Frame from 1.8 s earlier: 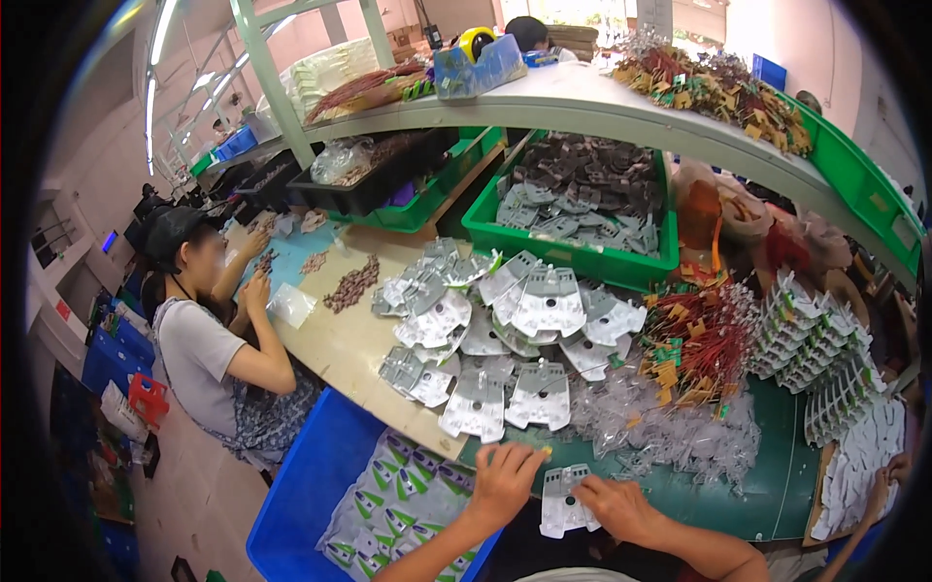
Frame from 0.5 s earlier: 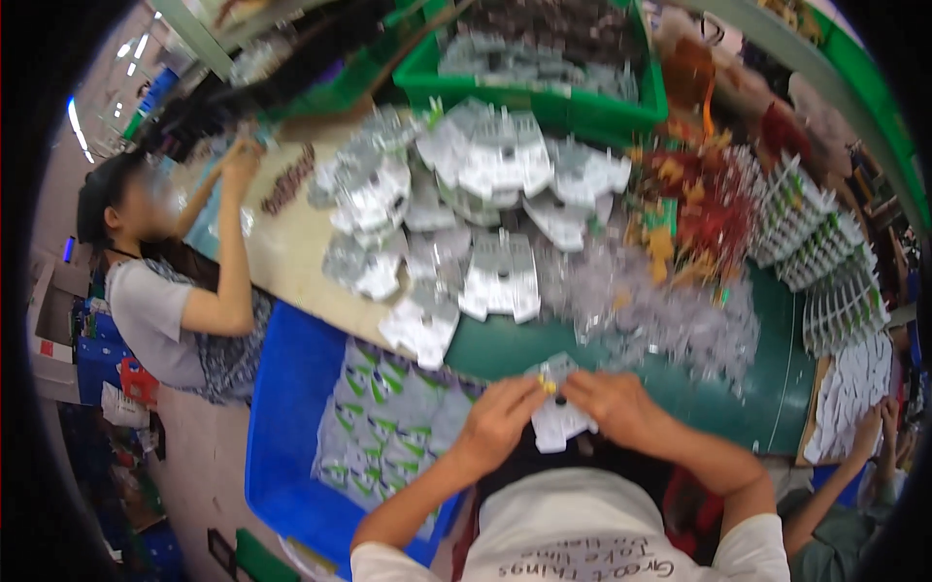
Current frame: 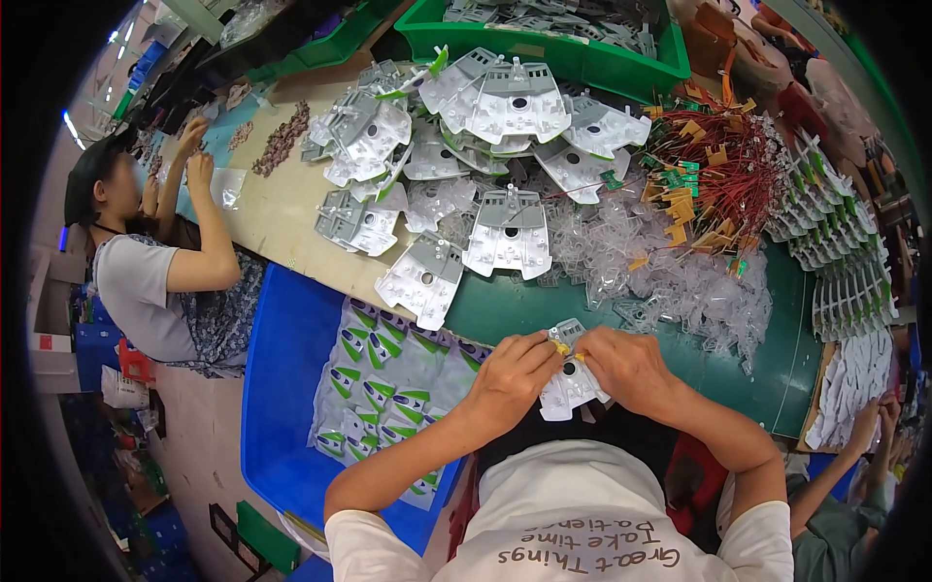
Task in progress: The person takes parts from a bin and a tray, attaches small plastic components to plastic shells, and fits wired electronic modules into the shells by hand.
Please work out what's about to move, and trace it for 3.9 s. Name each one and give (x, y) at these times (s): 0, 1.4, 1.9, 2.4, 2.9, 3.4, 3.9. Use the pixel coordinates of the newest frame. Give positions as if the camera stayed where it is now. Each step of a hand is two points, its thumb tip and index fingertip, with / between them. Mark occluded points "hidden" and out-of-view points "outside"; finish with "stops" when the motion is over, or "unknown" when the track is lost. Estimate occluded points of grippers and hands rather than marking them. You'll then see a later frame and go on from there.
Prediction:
white and grey plastic shell: (569, 371) (584, 370) (845, 314) (790, 302) (799, 298) stops
small circuit board with wires: hidden (580, 380) (853, 328) (794, 310) (808, 300) (808, 300) hidden
left hand: (547, 373)/(561, 353) (557, 360)/(577, 318) (527, 324)/(530, 311) (528, 328)/(532, 316) (532, 323)/(536, 317) (540, 327)/(544, 323) (562, 332)/(564, 317)
right hand: (590, 362)/(588, 350) (618, 380)/(622, 364) (867, 349)/(873, 339) (804, 330)/(807, 326) (790, 313)/(796, 305) (765, 261)/(757, 266) (722, 343)/(714, 339)

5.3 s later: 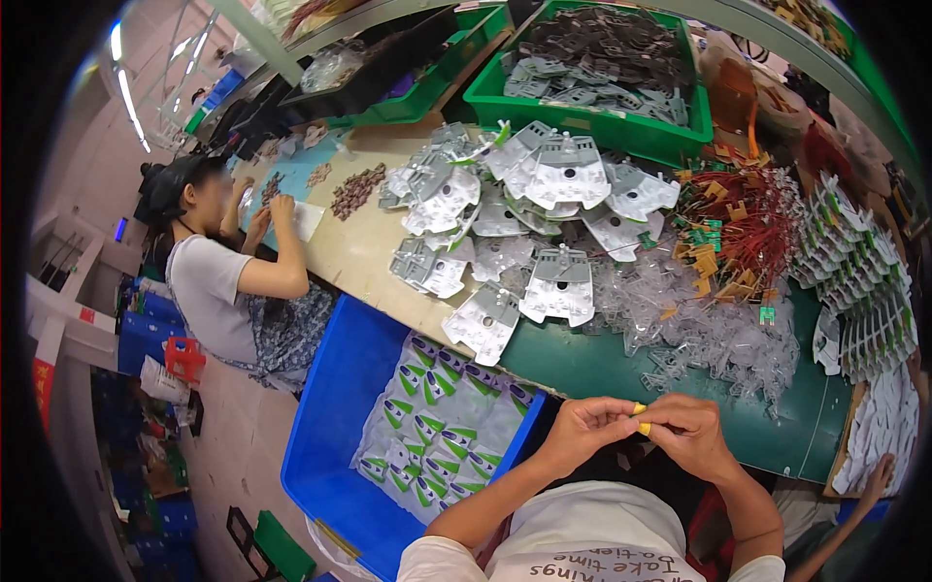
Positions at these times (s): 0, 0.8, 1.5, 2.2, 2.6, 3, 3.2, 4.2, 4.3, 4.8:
white and grey plastic shell: (482, 323) (524, 379) (615, 402) (618, 417) (611, 415) (614, 413) (617, 415) (621, 409) stops
small clear plastic piece: hidden hidden hidden (574, 365) (543, 348) (609, 392) (615, 392) (612, 381) stops
small circuit board with wires: (639, 418) (658, 399) hidden hidden hidden hidden hidden hidden hidden (628, 437)
left hand: (632, 425)/(637, 409) (513, 413)/(523, 406) (604, 433)/(608, 413) (554, 366)/(559, 354) (554, 370)/(551, 351) (577, 416)/(592, 400) (590, 423)/(606, 404) (599, 414)/(619, 381) (599, 410)/(616, 376) (600, 414)/(625, 374)
right hand: (646, 424)/(644, 415) (664, 410)/(665, 402) (628, 424)/(622, 409) (637, 431)/(633, 419) (635, 424)/(627, 409) (636, 420)/(630, 412) (634, 418)/(629, 411) (640, 421)/(647, 418) (638, 428)/(640, 412) (650, 440)/(639, 425)

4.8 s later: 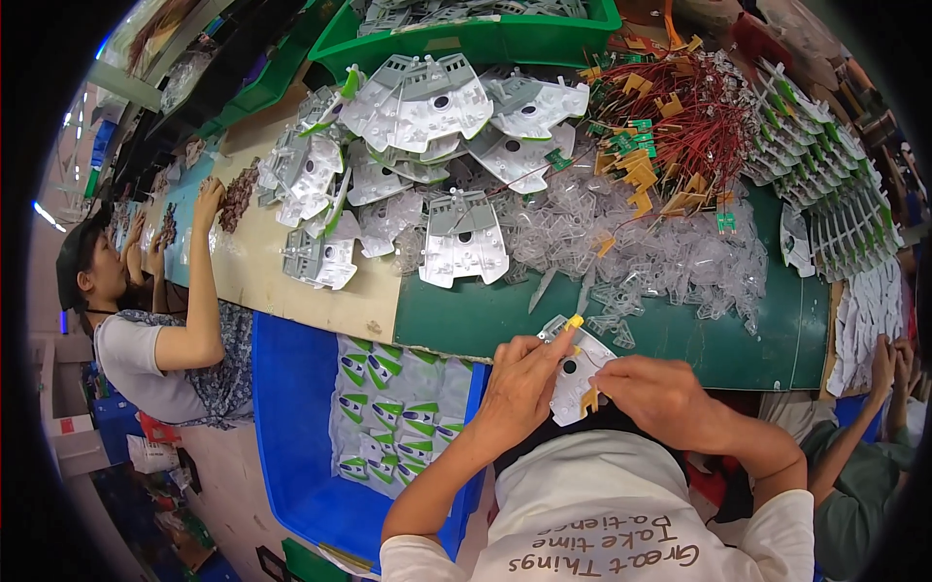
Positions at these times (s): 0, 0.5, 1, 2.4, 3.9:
white and grey plastic shell: (574, 370) (573, 371) (647, 358) hidden (827, 241)
small circuit board with wires: (590, 399) (570, 399) (646, 391) hidden hidden
small circuit board with wires: hidden hidden hidden (610, 242) (594, 345)
left hand: (553, 371)/(570, 324) (551, 366)/(562, 316) (520, 351)/(522, 322) (561, 323)/(556, 310) (573, 352)/(572, 337)
right hand: (617, 396)/(600, 384) (620, 397)/(609, 372) (693, 368)/(700, 355) (665, 233)/(662, 224) (620, 350)/(615, 341)

